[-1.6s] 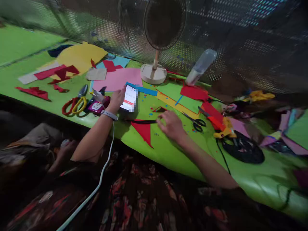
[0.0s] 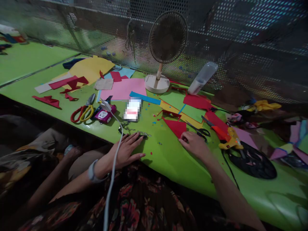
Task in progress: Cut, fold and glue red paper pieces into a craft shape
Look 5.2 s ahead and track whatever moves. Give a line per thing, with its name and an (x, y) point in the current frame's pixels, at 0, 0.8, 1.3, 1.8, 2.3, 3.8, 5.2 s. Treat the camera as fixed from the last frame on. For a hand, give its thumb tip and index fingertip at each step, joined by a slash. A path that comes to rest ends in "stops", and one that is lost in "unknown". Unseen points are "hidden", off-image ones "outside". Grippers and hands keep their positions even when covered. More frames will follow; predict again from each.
red paper triangle: (177, 128) (174, 129) (173, 128) (166, 131) (166, 131) (167, 127) (168, 128)
black lanyard strap: (140, 135) (129, 145) stops
white cable: (114, 168) (105, 159) (96, 154) (90, 154) (84, 161) (89, 139) (89, 139)
left hand: (144, 155)/(144, 137) (142, 120)/(131, 103) (138, 120)/(130, 105) (122, 122)/(124, 114) (89, 123)/(99, 120) (161, 132)/(164, 131) (159, 130)/(164, 129)
right hand: (180, 140)/(182, 142) (178, 139)/(180, 142) (179, 139)/(180, 142) (174, 142)/(175, 144) (173, 141)/(174, 144) (172, 135)/(175, 136) (170, 136)/(172, 133)

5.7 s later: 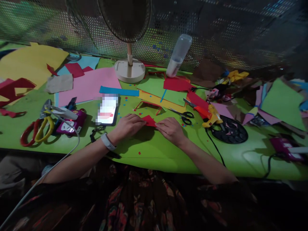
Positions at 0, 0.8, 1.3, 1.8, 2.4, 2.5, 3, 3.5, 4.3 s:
red paper triangle: (149, 121) (152, 125) (148, 128) (138, 123) (138, 84) (139, 85) (143, 85) stops
folded red paper shape: (150, 105) (152, 93) (151, 92) (152, 91) (150, 127) (150, 130) (152, 133) (150, 126) (145, 129)
left hand: (142, 126)/(147, 124) (142, 125)/(144, 124) (140, 122)/(145, 121) (135, 115)/(140, 112) (135, 91)/(134, 84) unknown
right hand: (157, 128)/(153, 126) (155, 99)/(157, 104) (160, 95)/(158, 93) (163, 91)/(161, 87) (164, 123)/(158, 118) (163, 127)/(157, 121) (219, 121)/(222, 113) (194, 116)/(191, 111) (160, 99)/(162, 98)

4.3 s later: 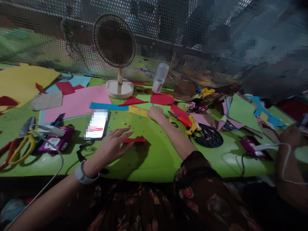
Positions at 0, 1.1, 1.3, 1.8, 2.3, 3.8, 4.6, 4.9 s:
small black scissors: (174, 124) (170, 126) (168, 128) (145, 129) (144, 132) stops
left hand: (133, 143)/(134, 133) (135, 120)/(138, 127) (134, 120)/(138, 123) (132, 125)/(135, 126) (132, 126)/(134, 130) stops
right hand: (148, 112)/(150, 112) (172, 130)/(173, 127) (172, 132)/(172, 129) (146, 131)/(148, 134) (146, 137)/(149, 138) (146, 143)/(151, 140) (145, 139)/(151, 138) (145, 140)/(152, 138)

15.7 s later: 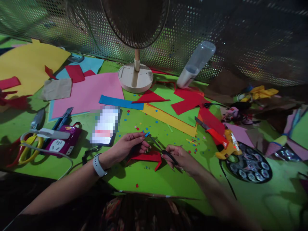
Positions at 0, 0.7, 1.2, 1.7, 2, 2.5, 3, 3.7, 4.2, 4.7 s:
small black scissors: (164, 151) (164, 152) (163, 152) (164, 152) (170, 147) stops
thin blue paper strip: (146, 135) (146, 135) (146, 135) (146, 135) (147, 137) (152, 161) (149, 157) (149, 143) (141, 139) (143, 138)
jagged red paper cutout: (14, 102) (14, 102) (14, 102) (14, 102) (14, 102) (14, 102) (133, 120) (195, 127) (151, 135) (158, 154)
left hand: (145, 138)/(147, 138) (145, 138)/(147, 138) (145, 138)/(147, 137) (145, 138)/(147, 138) (146, 140)/(148, 142) (151, 162)/(156, 166) (148, 160)/(152, 161) (149, 148)/(149, 146) (137, 132)/(137, 123) (144, 143)/(142, 143)
right hand: (160, 157)/(167, 157) (161, 157)/(167, 156) (160, 157)/(167, 156) (161, 157)/(167, 155) (166, 152)/(173, 151) (170, 150)/(173, 143) (142, 116)/(148, 117) (186, 111)/(178, 121) (162, 129)/(162, 132) (163, 136)/(168, 140)

